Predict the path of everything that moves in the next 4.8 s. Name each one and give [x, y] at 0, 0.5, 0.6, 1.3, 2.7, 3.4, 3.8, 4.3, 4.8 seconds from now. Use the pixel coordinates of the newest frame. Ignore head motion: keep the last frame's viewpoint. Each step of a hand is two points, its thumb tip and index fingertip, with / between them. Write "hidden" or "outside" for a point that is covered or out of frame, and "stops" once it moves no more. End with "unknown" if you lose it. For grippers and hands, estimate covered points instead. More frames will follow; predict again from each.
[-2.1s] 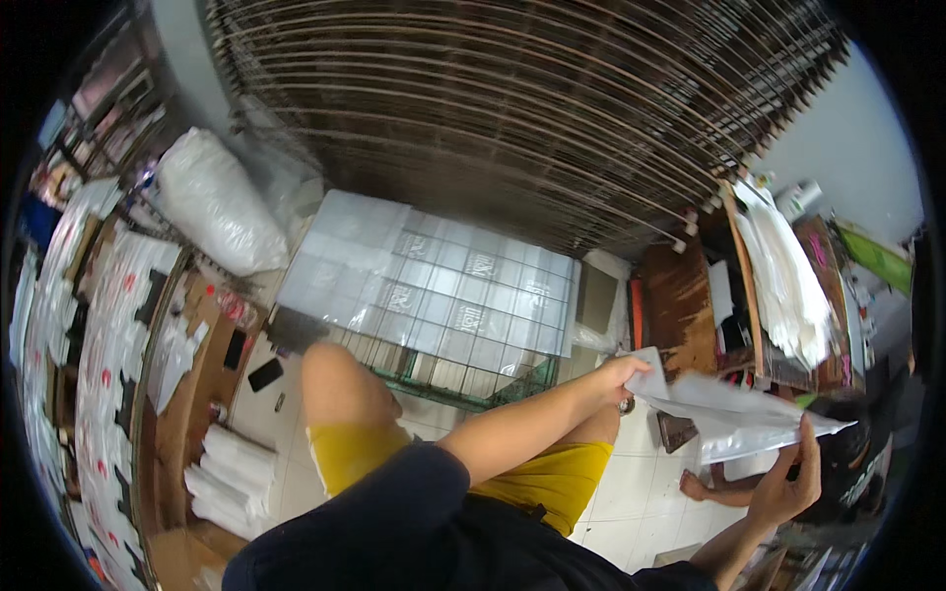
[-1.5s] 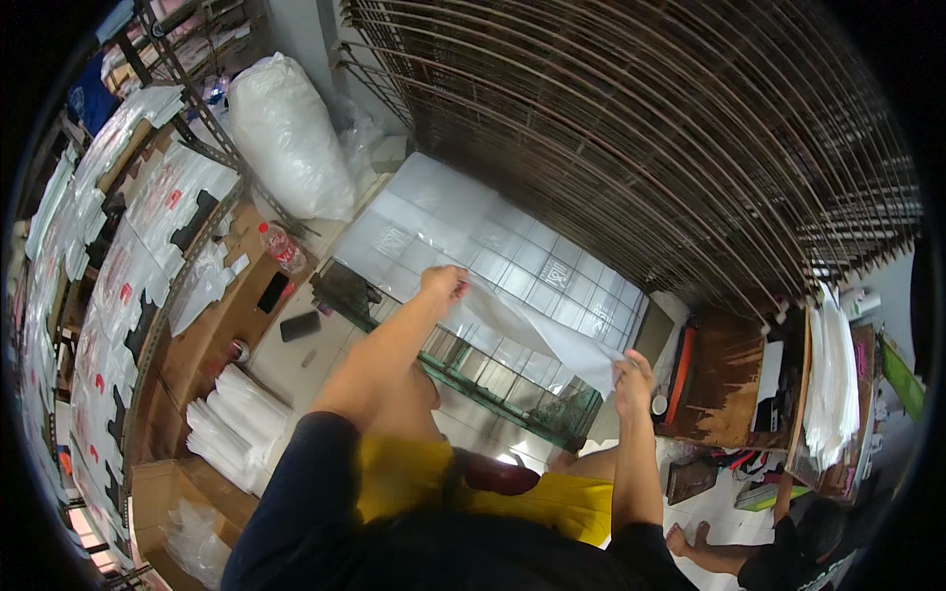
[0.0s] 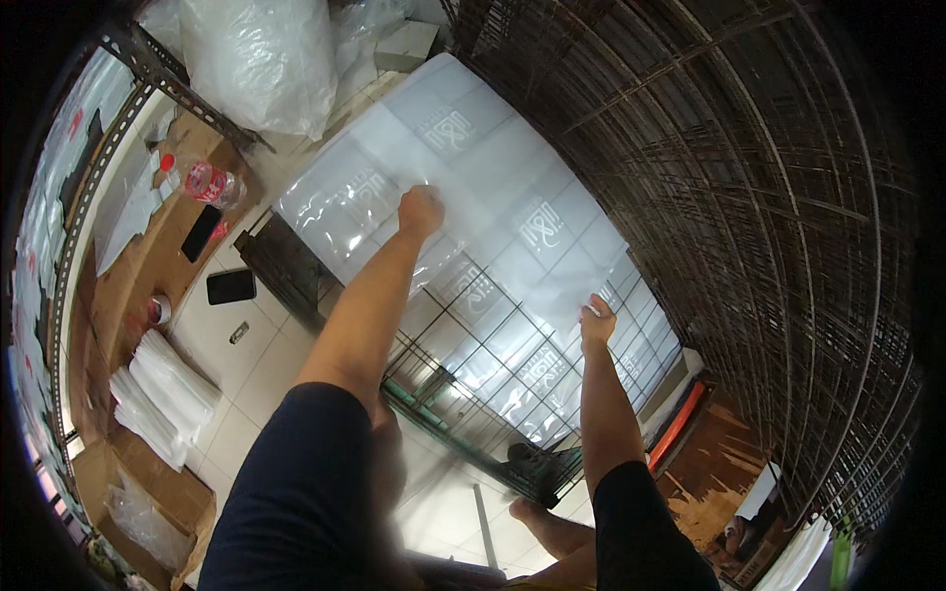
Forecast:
left hand: [437, 202]/[437, 195] [438, 211]/[434, 192] [433, 209]/[425, 186] [407, 203]/[404, 179] [491, 554]/[499, 515] [503, 540]/[512, 499] [495, 542]/[502, 501] stops
right hand: [583, 309]/[591, 296] [579, 309]/[588, 295] [577, 308]/[586, 295] [568, 337]/[579, 326] [542, 526]/[554, 509] [536, 519]/[546, 502] [529, 508]/[539, 492] [531, 510]/[540, 493] [531, 501]/[537, 485]

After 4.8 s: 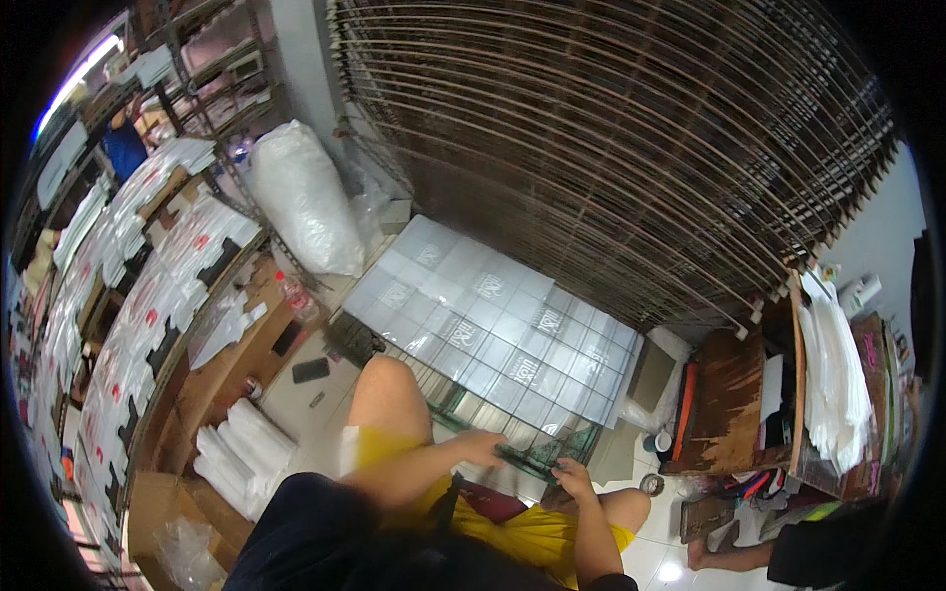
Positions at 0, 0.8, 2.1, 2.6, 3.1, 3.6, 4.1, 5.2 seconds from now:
translucent plastic bag with white logo: hidden hidden hidden hidden [892, 371] [850, 367] [871, 405] [492, 338]
left hand: [504, 467]/[504, 442] [467, 451]/[463, 428] [471, 421]/[450, 410] [461, 399]/[449, 409] [481, 430]/[470, 421] [484, 443]/[467, 422] [618, 433]/[606, 425] [434, 298]/[432, 298]
right hand: [551, 470]/[556, 462] [549, 470]/[556, 461] [538, 462]/[545, 451] [558, 456]/[565, 443] [844, 380]/[858, 374] [826, 359]/[833, 343] [889, 414]/[891, 400] [582, 366]/[579, 353]

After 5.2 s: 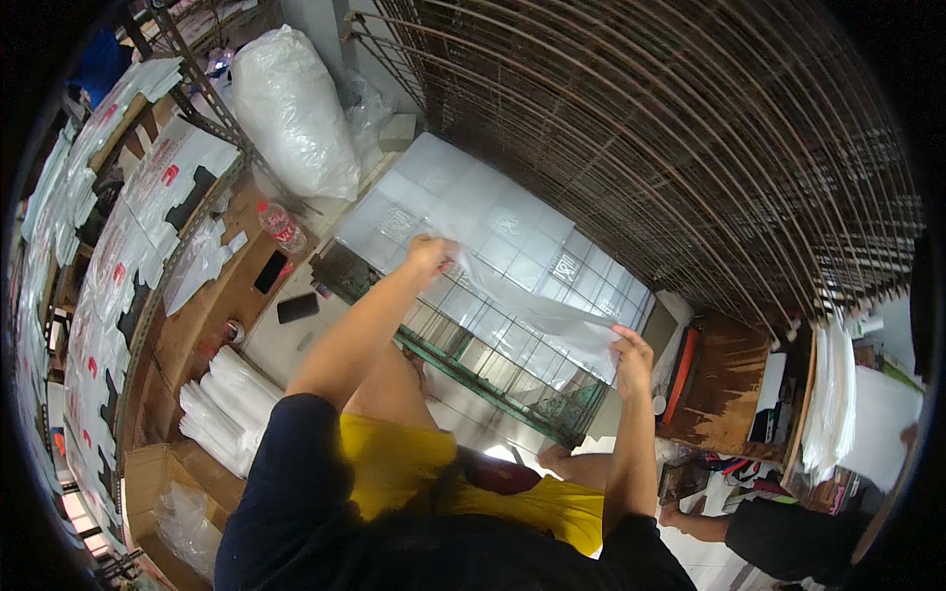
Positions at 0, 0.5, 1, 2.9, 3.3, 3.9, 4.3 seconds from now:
translucent plastic bag with white logo: [532, 307] [482, 257] [474, 276] [467, 271] stops
left hand: [456, 244]/[452, 242] [404, 260]/[403, 256] [393, 282]/[391, 279] [466, 304]/[466, 276] [525, 487]/[537, 449] [507, 452]/[500, 426] [507, 450]/[499, 427]
right hand: [617, 342]/[614, 327] [544, 327]/[543, 317] [527, 334]/[526, 326] [526, 412]/[529, 401] [516, 452]/[517, 433] [525, 430]/[527, 421] [534, 430]/[535, 424]

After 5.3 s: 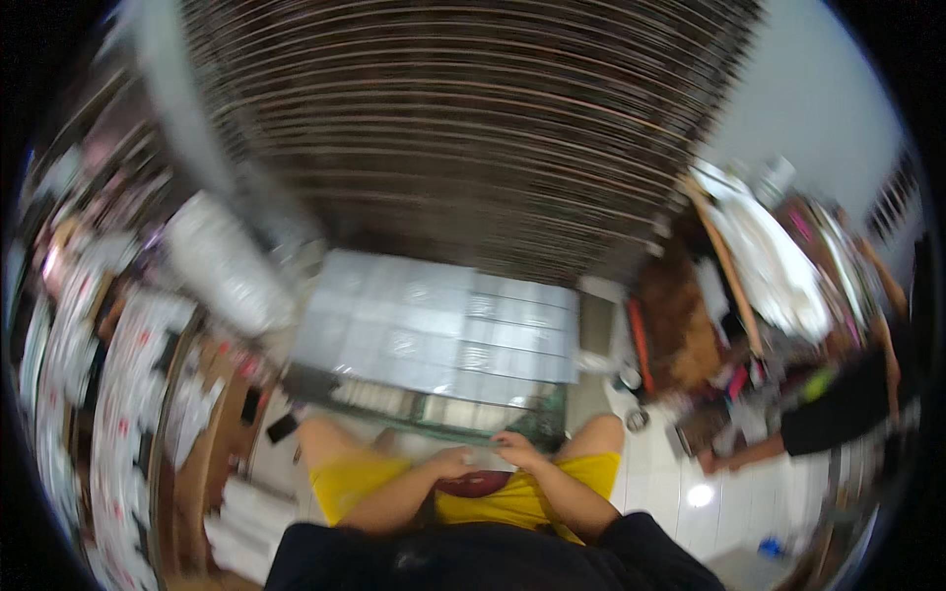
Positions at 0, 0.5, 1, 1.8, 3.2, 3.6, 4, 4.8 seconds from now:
translucent plastic bag with white logo: hidden hidden hidden [809, 227] [764, 341] [687, 386] [529, 376] [484, 299]
left hand: [482, 471]/[472, 455] [474, 475]/[466, 458] [474, 473]/[464, 460] [470, 471]/[459, 465] [569, 313]/[643, 349] [552, 345]/[572, 346] [447, 345]/[461, 341] [422, 299]/[420, 296]
right hand: [488, 449]/[489, 440] [482, 454]/[485, 444] [503, 434]/[506, 421] [815, 285]/[836, 271] [901, 306]/[903, 289] [800, 335]/[805, 302] [629, 384]/[635, 364] [566, 317]/[565, 306]

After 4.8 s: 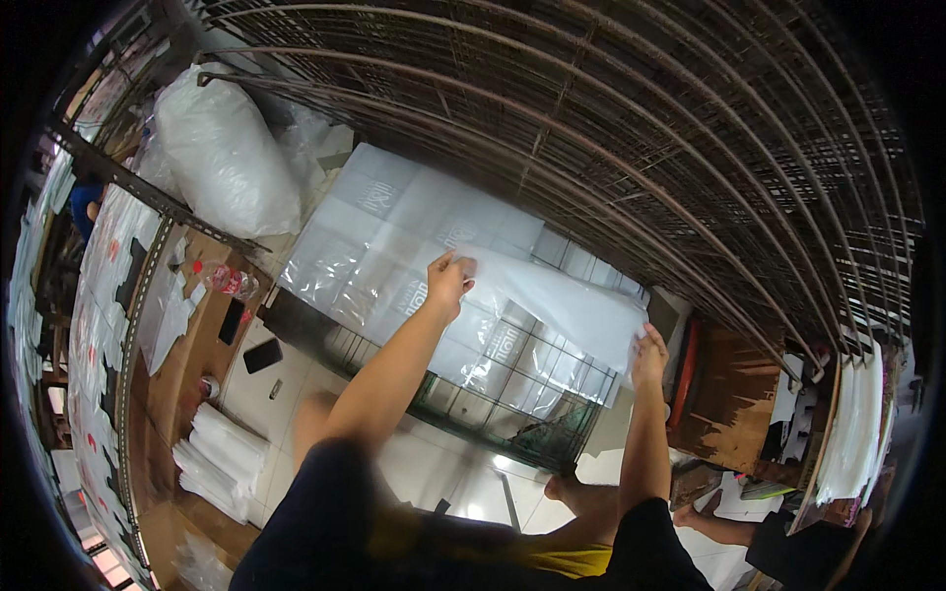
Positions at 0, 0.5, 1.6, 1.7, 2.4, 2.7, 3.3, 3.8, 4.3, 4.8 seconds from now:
translucent plastic bag with white logo: [559, 306] [544, 293] [541, 276] [545, 277] stops
translucent plastic bag with white logo: hidden hidden hidden hidden [878, 482] [878, 482] [872, 472] [804, 588] [647, 532] [548, 360]
left hand: [469, 266]/[466, 258] [465, 297]/[466, 289] [478, 315]/[465, 284] [479, 318]/[466, 288] [477, 414]/[473, 390] [464, 406]/[458, 379] [541, 435]/[539, 402] [763, 483]/[722, 490] [544, 409]/[545, 405] [444, 336]/[442, 324]
right hand: [639, 342]/[643, 327] [597, 355]/[601, 343] [596, 344]/[601, 332] [595, 347]/[603, 336] [577, 425]/[589, 414] [817, 444]/[831, 441] [872, 471]/[877, 462] unknown

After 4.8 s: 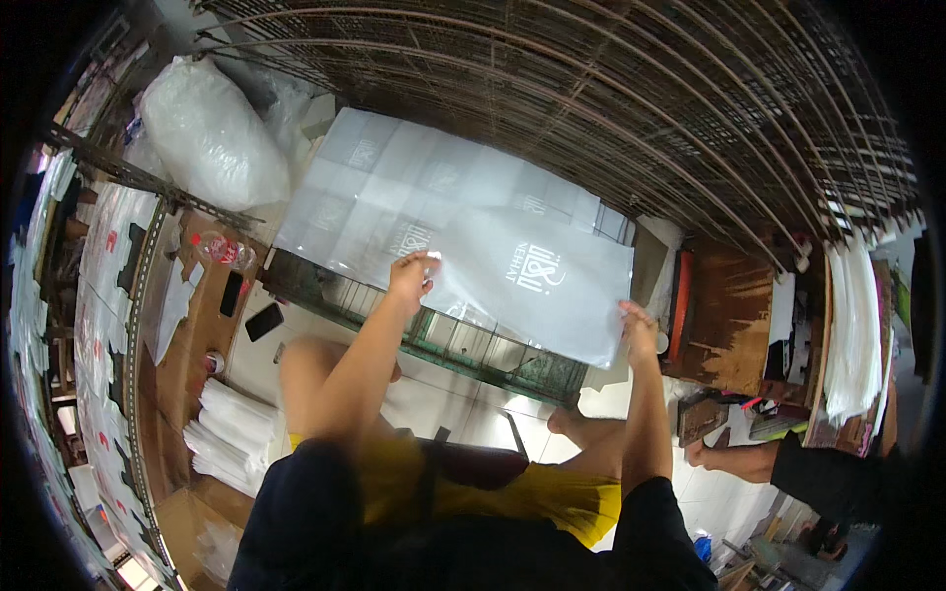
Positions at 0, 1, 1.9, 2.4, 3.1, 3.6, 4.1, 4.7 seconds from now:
translucent plastic bag with white logo: [535, 272] [502, 279] stops
left hand: [435, 264]/[433, 254] [417, 298]/[420, 294] [433, 369]/[433, 357] [407, 364]/[403, 349] [485, 419]/[481, 391] [480, 421]/[475, 396] [474, 408]/[466, 386] [466, 399]/[459, 380]
right hand: [622, 320]/[621, 305] [568, 326]/[570, 318] [539, 358]/[546, 354] [555, 370]/[561, 363] [544, 400]/[551, 390] [536, 398]/[542, 383] [819, 412]/[827, 411] [857, 359]/[870, 353]

